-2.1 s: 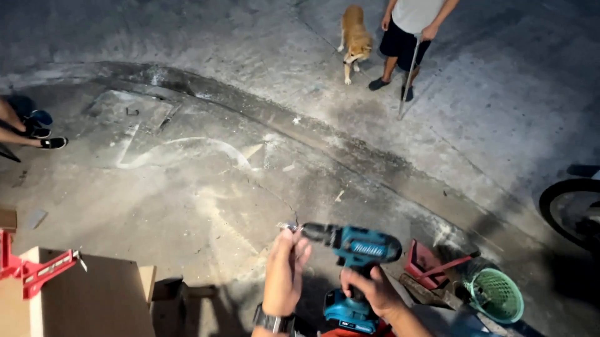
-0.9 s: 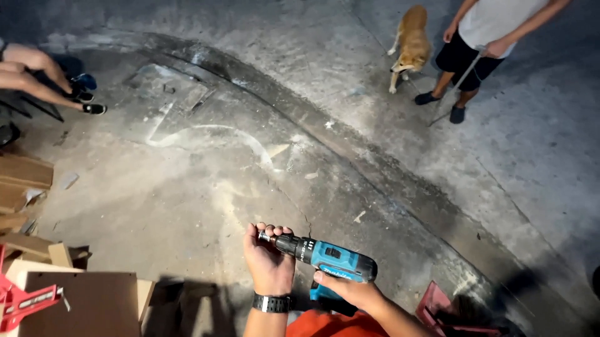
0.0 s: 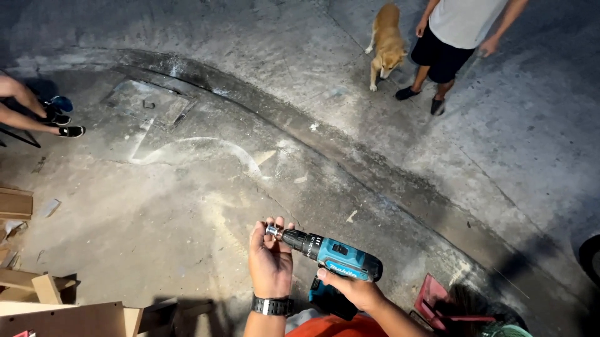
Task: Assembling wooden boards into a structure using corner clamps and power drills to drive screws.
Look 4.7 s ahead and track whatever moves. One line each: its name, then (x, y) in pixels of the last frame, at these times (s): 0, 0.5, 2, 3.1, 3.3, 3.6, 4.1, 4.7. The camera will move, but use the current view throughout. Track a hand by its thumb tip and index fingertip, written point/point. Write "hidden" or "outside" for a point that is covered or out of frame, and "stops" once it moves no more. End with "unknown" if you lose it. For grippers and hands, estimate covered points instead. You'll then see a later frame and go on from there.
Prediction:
blue and black cordless drill: (339, 258) (341, 254) (218, 310) (172, 284) (174, 279) stops
left hand: (260, 225)/(261, 227) (264, 223)/(269, 224) (143, 332)/(151, 334) (122, 283)/(124, 291) (130, 284)/(112, 301) (126, 284)/(105, 309) stops
right hand: (320, 271)/(325, 276) (321, 267)/(326, 274) outside/(208, 330) (169, 288)/(160, 283) (172, 277)/(159, 279) (162, 280)/(151, 278) stops

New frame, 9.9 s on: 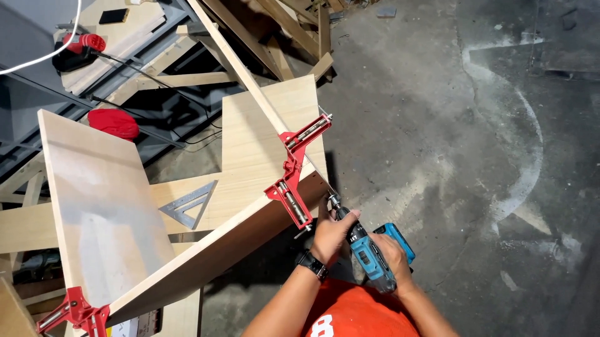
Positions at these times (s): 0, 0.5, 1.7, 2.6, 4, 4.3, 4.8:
left hand: (357, 211)/(328, 193) (357, 212)/(334, 192) (357, 212)/(328, 193) (357, 211)/(330, 192) (359, 212)/(346, 205) stops

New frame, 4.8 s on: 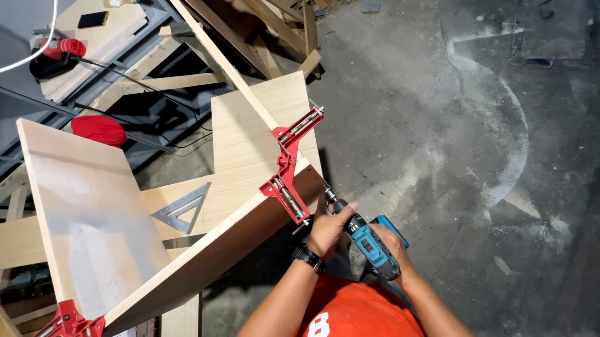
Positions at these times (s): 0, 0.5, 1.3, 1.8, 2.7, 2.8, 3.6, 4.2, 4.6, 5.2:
left hand: (356, 205)/(345, 199) (354, 209)/(344, 208) (261, 95)/(248, 78) (261, 104)/(262, 106) stops
right hand: (365, 239)/(360, 231) (366, 238)/(362, 230) (355, 242)/(359, 237) (356, 242)/(362, 240) (357, 241)/(363, 240) (355, 243)/(363, 240) (353, 242)/(361, 236) stops

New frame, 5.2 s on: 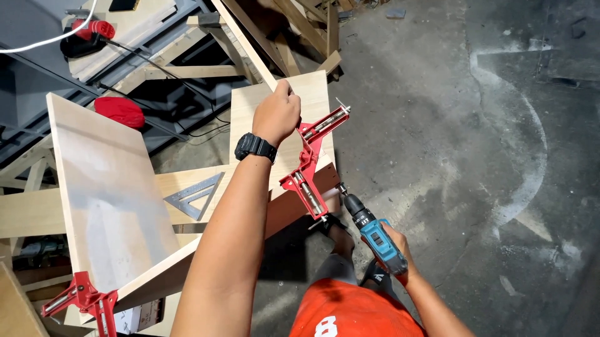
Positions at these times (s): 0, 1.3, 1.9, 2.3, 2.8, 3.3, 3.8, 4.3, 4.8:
blue and black cordless drill: (380, 242) (379, 240) (379, 246) (372, 242) (378, 241) (373, 242) (395, 262) (406, 263) (395, 251)
left hand: (288, 99)/(289, 102) (293, 97)/(293, 100) (290, 98)/(289, 103) (294, 96)/(294, 101) (291, 97)/(292, 102) (291, 99)/(291, 103) (295, 92)/(290, 88) (252, 194)/(251, 185) (278, 131)/(263, 110)
right hand: (362, 241)/(372, 239) (369, 236)/(367, 226) (373, 244)/(384, 251) (366, 239)/(365, 230) (373, 226)/(378, 238) (366, 237)/(367, 240) (377, 267)/(380, 259) (386, 262)/(390, 261) (372, 250)/(386, 257)

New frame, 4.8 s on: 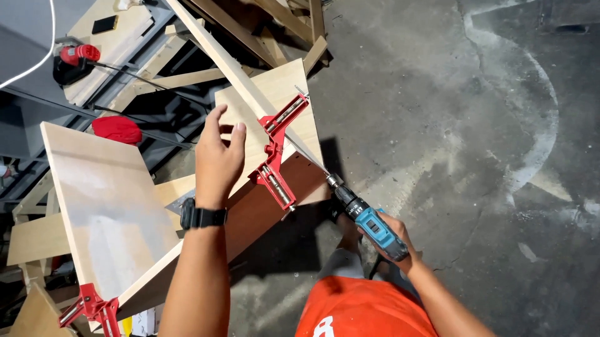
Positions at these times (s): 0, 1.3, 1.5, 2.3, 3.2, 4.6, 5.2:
blue and black cordless drill: (377, 229) (368, 224) (367, 224) (369, 225) (422, 274) outside (57, 332)
left hand: (239, 126)/(224, 107) (255, 93)/(257, 94) (254, 93)/(257, 95) (222, 117)/(205, 96) (330, 179)/(336, 168) outside outside
right hand: (355, 231)/(368, 236) (357, 225)/(360, 204) (357, 225)/(359, 207) (354, 226)/(357, 224) (403, 278)/(405, 270) outside (73, 330)/(47, 313)

